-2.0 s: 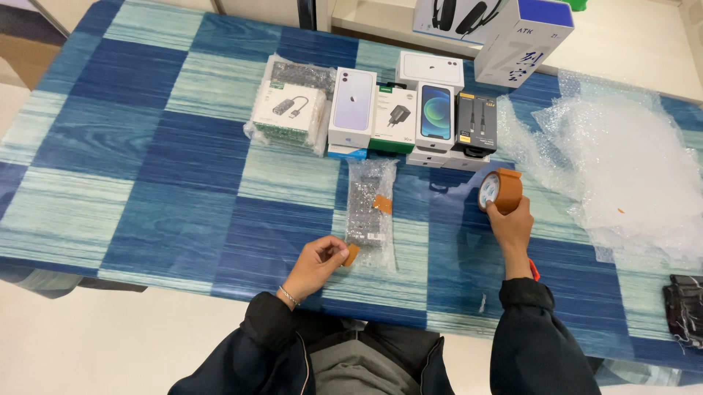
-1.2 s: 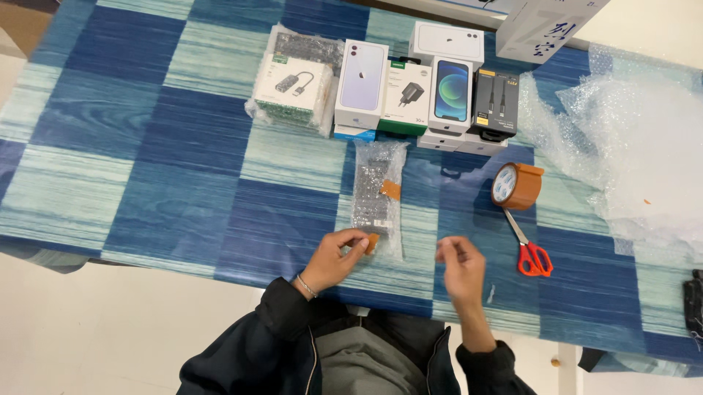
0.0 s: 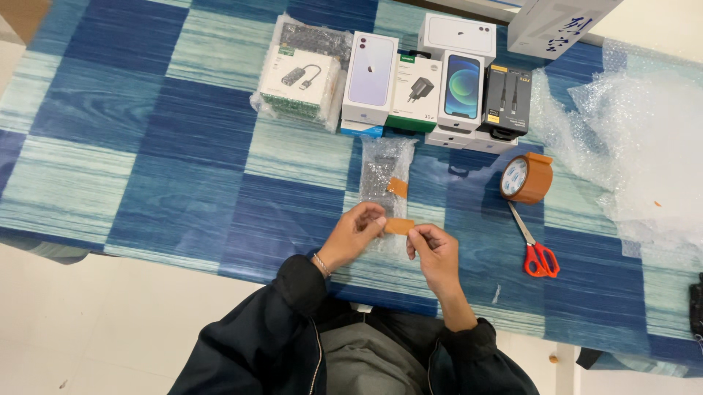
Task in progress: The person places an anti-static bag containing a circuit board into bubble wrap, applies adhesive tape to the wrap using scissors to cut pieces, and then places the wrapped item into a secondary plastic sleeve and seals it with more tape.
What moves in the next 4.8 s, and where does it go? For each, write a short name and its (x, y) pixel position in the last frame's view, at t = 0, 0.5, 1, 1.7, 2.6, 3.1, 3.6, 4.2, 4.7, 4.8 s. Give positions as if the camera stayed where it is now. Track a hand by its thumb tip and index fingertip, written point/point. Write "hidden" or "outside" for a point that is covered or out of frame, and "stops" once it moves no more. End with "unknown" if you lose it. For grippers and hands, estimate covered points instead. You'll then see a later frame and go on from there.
piece of brown tape: (400, 226) (398, 225) (457, 210) (406, 236) (407, 227) (401, 223) (408, 219) (411, 212) (402, 205) (401, 202)
left hand: (384, 222)/(384, 212) (389, 223)/(391, 226) (376, 222)/(382, 216) (378, 259)/(390, 249) (390, 246)/(390, 243) (393, 247)/(390, 240) (358, 247)/(368, 234) (375, 229)/(375, 226) stops
right hand: (411, 230)/(408, 235) (414, 228)/(407, 225) (461, 220)/(456, 215) (394, 257)/(403, 228) (400, 256)/(411, 230) (394, 245)/(407, 224) (397, 241)/(414, 221) (399, 237)/(416, 217) (397, 230)/(406, 206) (395, 229)/(404, 204)

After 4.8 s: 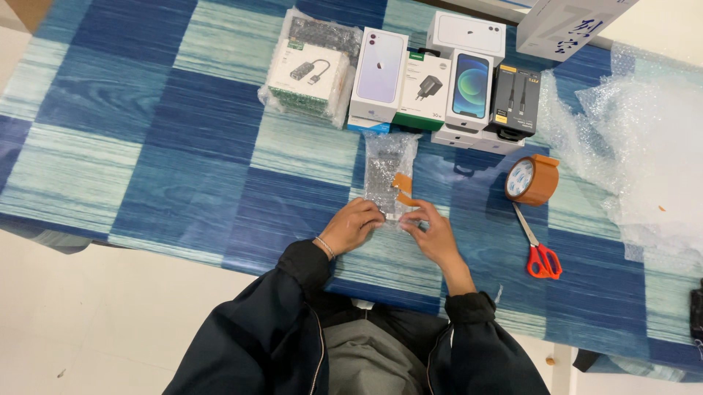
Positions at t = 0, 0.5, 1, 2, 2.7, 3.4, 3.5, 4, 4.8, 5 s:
piece of brown tape: (406, 200) (408, 184) (412, 169) (392, 223) (389, 216) stops
left hand: (383, 223)/(383, 221) (382, 223)/(395, 209) (380, 218)/(400, 218) (374, 218)/(398, 219) (375, 218)/(393, 220) (376, 216)/(389, 213) (374, 216)/(388, 206) (375, 214)/(393, 212) (376, 214)/(386, 207) (370, 202)/(373, 197)
right hand: (400, 226)/(410, 202) (400, 227)/(417, 184) (398, 226)/(421, 175) (400, 224)/(401, 227) (387, 231)/(396, 218) (386, 229)/(394, 214) (387, 228)/(394, 212) (386, 230)/(389, 206) (395, 205)/(407, 189) (421, 202)/(429, 197)

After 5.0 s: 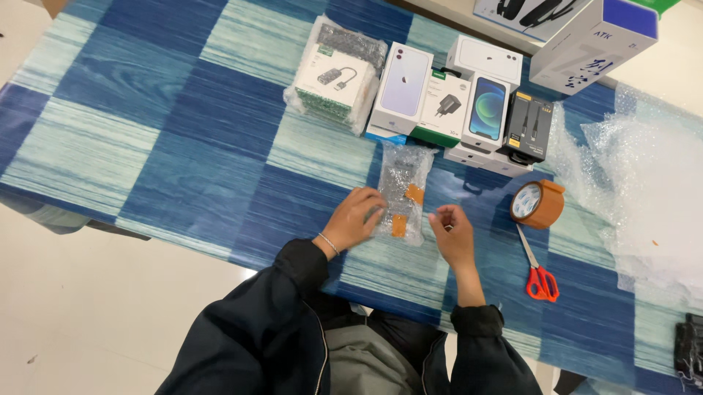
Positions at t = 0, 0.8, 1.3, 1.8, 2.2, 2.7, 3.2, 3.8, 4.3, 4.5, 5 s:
bubble-wrapped dark package: (403, 193) (402, 194) (398, 227) (396, 231) (403, 226) (401, 232) (402, 230) (404, 228) (402, 229) (404, 227) (407, 223)
piece of brown tape: (399, 226) (399, 226) (402, 214) (406, 201) (408, 192) (411, 198) stops
left hand: (382, 211)/(386, 207) (387, 218)/(380, 195) (391, 228)/(391, 201) (383, 260)/(402, 214) (382, 225)/(405, 208) (372, 264)/(384, 257) (375, 271)/(383, 260) (375, 270)/(383, 263) (380, 275)/(387, 269) (378, 271)/(385, 267) (380, 265)/(389, 259)
right hand: (430, 216)/(438, 212) (420, 218)/(427, 205) (430, 243)/(428, 239) (421, 230)/(425, 210) (423, 259)/(416, 237) (416, 273)/(411, 265) (410, 282)/(407, 269) (414, 282)/(408, 272) (400, 285)/(401, 279) (405, 282)/(403, 278) (398, 276)/(400, 270)

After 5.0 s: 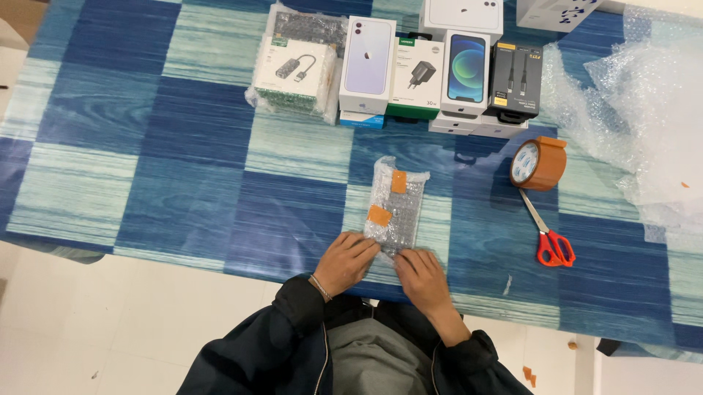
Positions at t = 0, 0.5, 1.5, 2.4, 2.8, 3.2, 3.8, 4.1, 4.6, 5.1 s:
left hand: (373, 255)/(381, 248) (381, 261)/(381, 248) (373, 249)/(375, 244) (369, 253)/(371, 246) (371, 246)/(370, 239) (368, 244)/(374, 231) (388, 242)/(385, 236) (387, 241)/(384, 238) (388, 240)/(380, 239) (408, 244)/(405, 237)
right hand: (394, 263)/(395, 257) (398, 255)/(397, 250) (403, 252)/(406, 252) (412, 251)/(410, 249) (407, 255)/(407, 253) (406, 243)/(406, 235) (409, 242)/(403, 234) (398, 242)/(403, 236) stops

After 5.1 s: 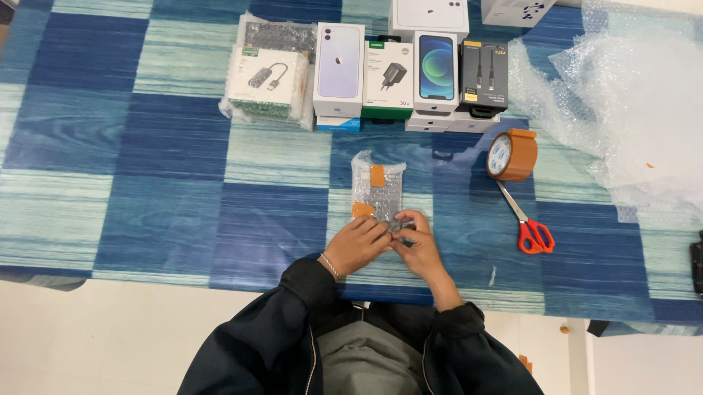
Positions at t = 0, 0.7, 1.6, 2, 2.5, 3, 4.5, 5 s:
brown tape roll: (512, 155) (514, 152) (428, 219) (416, 246) (416, 255) (423, 255) (462, 244) (478, 231)
left hand: (392, 245)/(388, 238) (396, 238)/(388, 235) (394, 241)/(385, 229) (389, 229)/(403, 207) (394, 231)/(394, 223) (401, 237)/(399, 244) (391, 231)/(386, 219) (413, 223)/(410, 213)
right hand: (386, 240)/(391, 238) (493, 165)/(544, 154) (427, 242)/(456, 216) (423, 268)/(430, 237) (424, 271)/(427, 239) (437, 269)/(435, 240) (471, 264)/(474, 233) (489, 256)/(495, 218)

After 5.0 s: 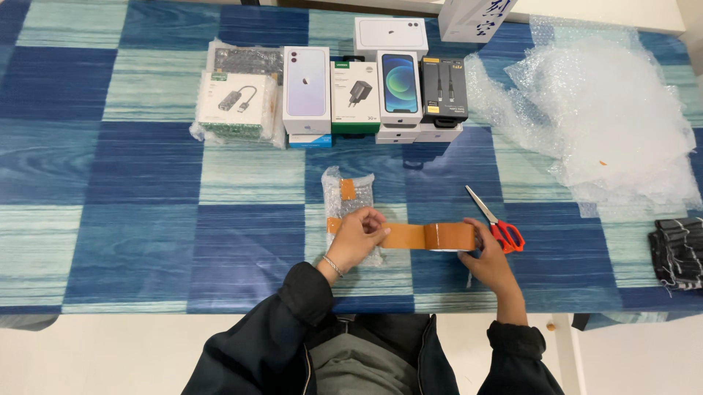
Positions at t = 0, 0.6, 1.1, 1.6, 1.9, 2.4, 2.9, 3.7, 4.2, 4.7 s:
red-handled scissors: (497, 224) (502, 225) (509, 238) (469, 297) (427, 323) (395, 289) (394, 281) (393, 279) (390, 281) (386, 286)
left hand: (389, 233)/(385, 223) (383, 233)/(380, 223) (385, 235)/(380, 223) (382, 231)/(378, 225) (382, 233)/(377, 227) (382, 232)/(376, 227) (381, 231)/(375, 225) (374, 226)/(367, 223) (361, 222)/(359, 216) (376, 233)/(379, 226)
right hand: (464, 259)/(467, 222) (504, 249)/(514, 244) (505, 265)/(516, 265) (465, 321)/(461, 310) (437, 341)/(427, 355) (399, 304)/(385, 301) (395, 293)/(385, 291) (391, 294)/(386, 292) (389, 297)/(384, 294) (390, 298)/(377, 306)

